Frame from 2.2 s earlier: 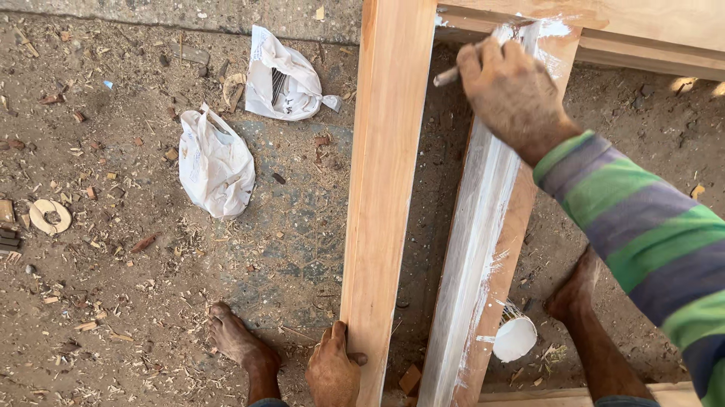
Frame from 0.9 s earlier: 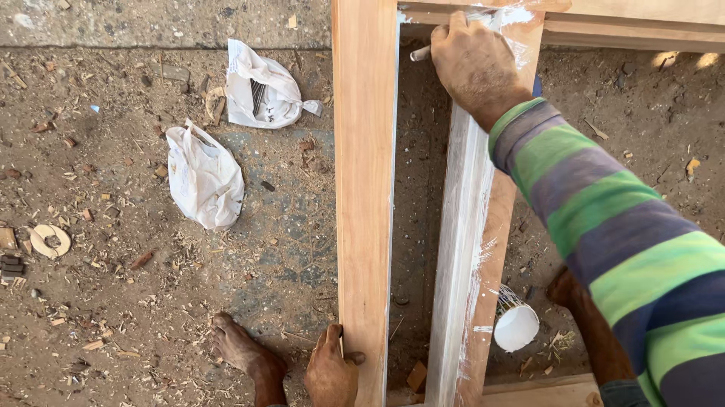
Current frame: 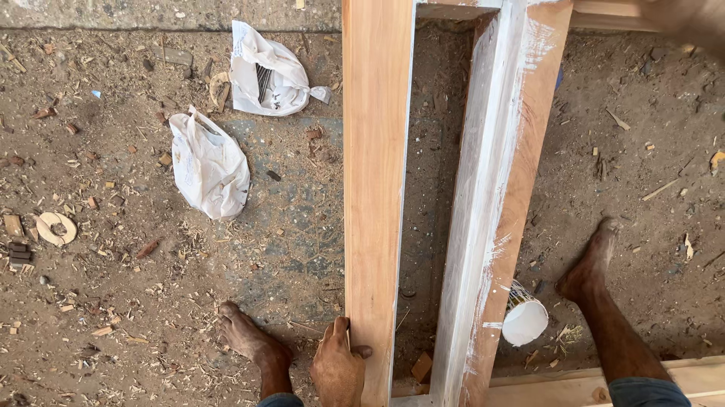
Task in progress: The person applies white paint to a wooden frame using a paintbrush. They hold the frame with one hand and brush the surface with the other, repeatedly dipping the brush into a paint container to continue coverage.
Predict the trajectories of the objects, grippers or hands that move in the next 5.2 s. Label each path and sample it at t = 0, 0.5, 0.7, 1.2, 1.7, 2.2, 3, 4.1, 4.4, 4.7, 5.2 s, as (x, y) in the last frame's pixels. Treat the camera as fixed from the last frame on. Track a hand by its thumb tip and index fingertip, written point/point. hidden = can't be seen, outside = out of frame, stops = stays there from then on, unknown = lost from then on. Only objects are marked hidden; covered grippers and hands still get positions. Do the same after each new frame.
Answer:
paintbrush with white-coated bristles: (463, 46) (459, 55) (474, 71) (583, 332) (520, 334) (589, 296) (515, 42) (438, 8) (451, 12) (459, 10) (432, 53)
left hand: (367, 350)/(345, 324) (367, 355)/(345, 329) (365, 359)/(346, 331) (346, 348)/(327, 321) (351, 290)/(308, 235) (371, 118)/outside (354, 77)/(382, 1) (364, 73)/outside (357, 77)/outside (356, 77)/outside (363, 91)/outside
right hand: (568, 231)/(582, 236) (470, 65)/(463, 46) (483, 72)/(475, 56) (587, 311)/(593, 314) (556, 261)/(589, 222) (595, 263)/(584, 249) (511, 48)/(515, 46) (438, 34)/(446, 16) (449, 33)/(458, 17) (458, 37)/(471, 26) (449, 67)/(437, 66)

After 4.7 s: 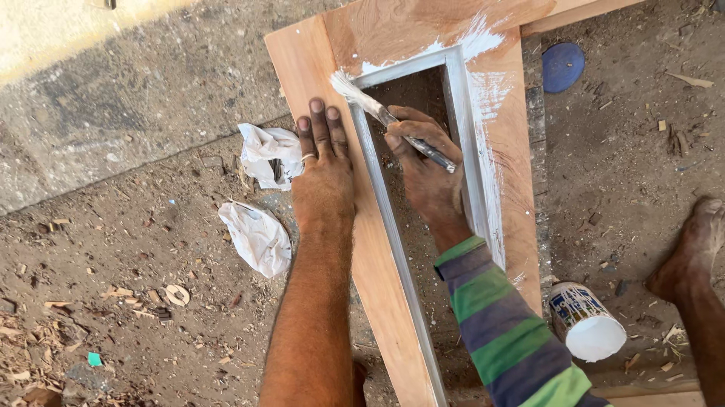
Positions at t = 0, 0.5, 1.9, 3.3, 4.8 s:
paintbrush with white-coated bristles: (387, 119) (406, 117) (393, 135) stops
left hand: (327, 188)/(326, 110) (336, 199)/(329, 104) (358, 208)/(333, 103) (356, 210)/(334, 106) (351, 213)/(329, 112)
right hand: (396, 142)/(403, 133) (426, 129)/(418, 124) (412, 135)/(398, 134) (417, 140)/(403, 137) (417, 144)/(410, 145)

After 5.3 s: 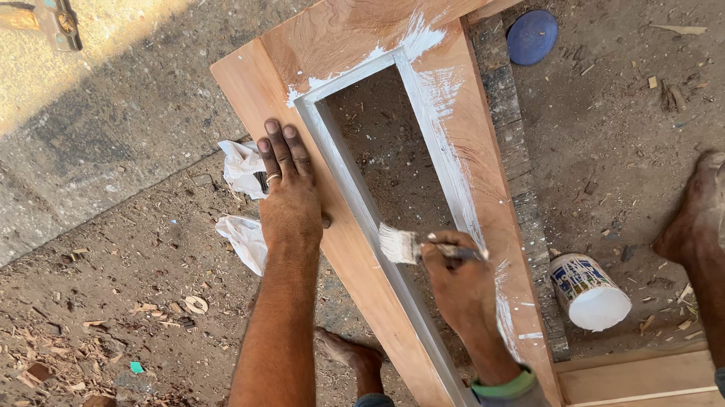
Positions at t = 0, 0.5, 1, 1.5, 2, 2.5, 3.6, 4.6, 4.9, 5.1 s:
paintbrush with white-coated bristles: (428, 248) (401, 200) (578, 354) (618, 322) (626, 291) (405, 193) (402, 123) outside outside (477, 77)
left hand: (328, 225)/(285, 128) (329, 225)/(290, 127) (330, 224)/(290, 128) (332, 225)/(284, 130) (324, 226)/(279, 130) (283, 216)/(294, 134) (303, 203)/(289, 133) (295, 208)/(287, 136) (299, 209)/(287, 136) (302, 207)/(290, 135)
right hand: (426, 246)/(429, 239) (409, 201)/(407, 196) (585, 356)/(589, 349) (619, 342)/(625, 338) (623, 290)/(621, 290) (418, 224)/(413, 197) (494, 174)/(541, 150) (618, 187)/(691, 199) (630, 189)/(692, 205) (604, 197)/(701, 202)

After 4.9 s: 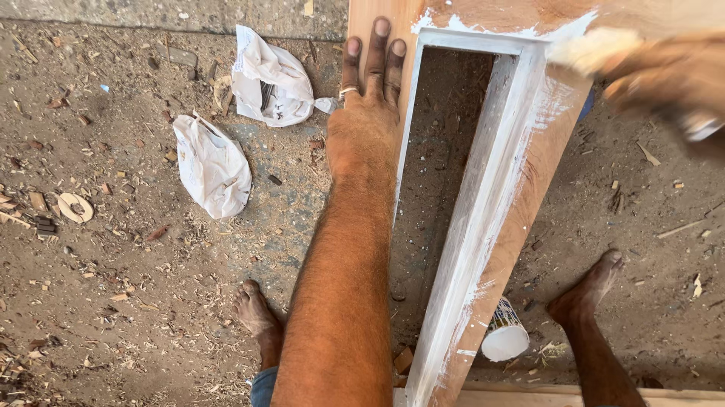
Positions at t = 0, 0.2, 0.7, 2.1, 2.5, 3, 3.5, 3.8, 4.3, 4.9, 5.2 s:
paintbrush with white-coated bristles: (634, 70) (511, 109) (458, 117) (477, 98) (482, 98) (474, 147) (490, 60) (465, 93) (503, 74) (496, 147) (527, 232)
left hand: (349, 129)/(396, 40) (351, 129)/(399, 42) (354, 124)/(398, 45) (353, 126)/(403, 41) (358, 125)/(405, 38) (357, 128)/(401, 44) (351, 135)/(404, 48) (374, 172)/(397, 74) (377, 176)/(391, 104) outside/(426, 375) (405, 370)/(397, 361)
right hand: (600, 243)/(611, 273) (574, 245)/(618, 272) (617, 260)/(614, 274) (625, 259)/(617, 275) (598, 245)/(615, 274) (600, 248)/(609, 272) (620, 255)/(613, 268) (607, 254)/(598, 266) (601, 265)/(594, 263) (564, 260)/(591, 270) (542, 264)/(599, 271)

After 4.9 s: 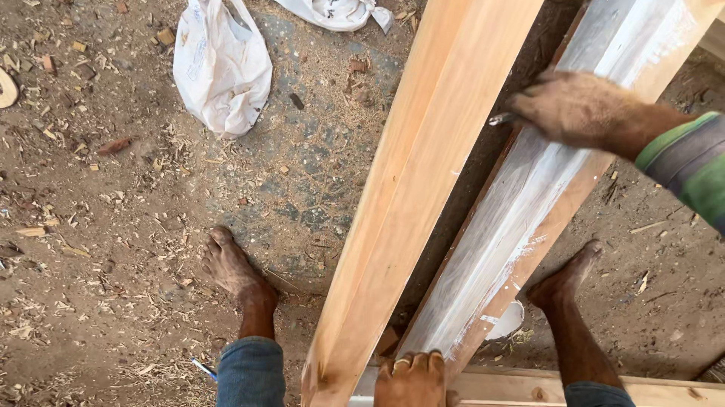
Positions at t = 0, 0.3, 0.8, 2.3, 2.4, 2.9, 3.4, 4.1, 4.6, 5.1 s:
paintbrush with white-coated bristles: (512, 116) (531, 208) (560, 351) (558, 319) (570, 325) (593, 68) (473, 238) outside outside (439, 302)
left hand: (450, 396)/(423, 355) (402, 349)/(390, 339) (357, 293)/(339, 265) (352, 291)/(348, 252) (356, 290)/(353, 250) (373, 288)/(364, 248) stops
right hand: (574, 235)/(578, 251) (553, 238)/(589, 252) (572, 360)/(580, 357) (570, 299)/(552, 304) (582, 302)/(559, 302) (571, 70)/(601, 61) (516, 239)/(477, 226) outside (605, 60)/(575, 30) (445, 315)/(425, 293)

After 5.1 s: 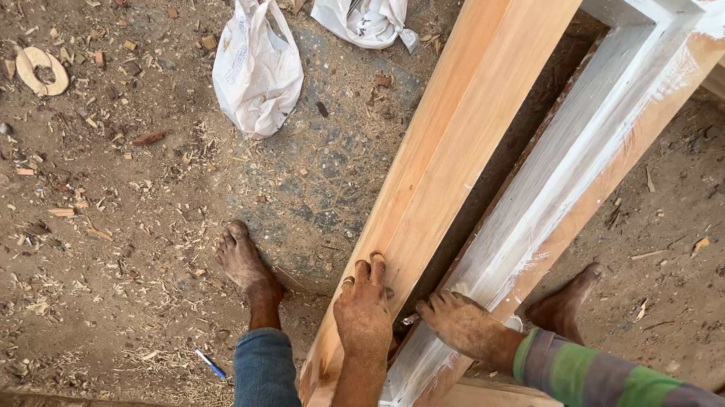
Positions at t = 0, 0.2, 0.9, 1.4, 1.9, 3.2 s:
paintbrush with white-coated bristles: (436, 308) (485, 211) (420, 345) (431, 363) (442, 382) (465, 326)
left hand: (380, 291)/(371, 256) (381, 292)/(372, 257) (379, 287)/(372, 253) (380, 285)/(375, 253) (381, 293)/(407, 232) (389, 292)/(363, 300)
right hand: (442, 319)/(424, 299) (478, 216)/(489, 216) (434, 353)/(419, 340) (520, 289)/(530, 279) outside/(433, 389) (477, 337)/(459, 329)

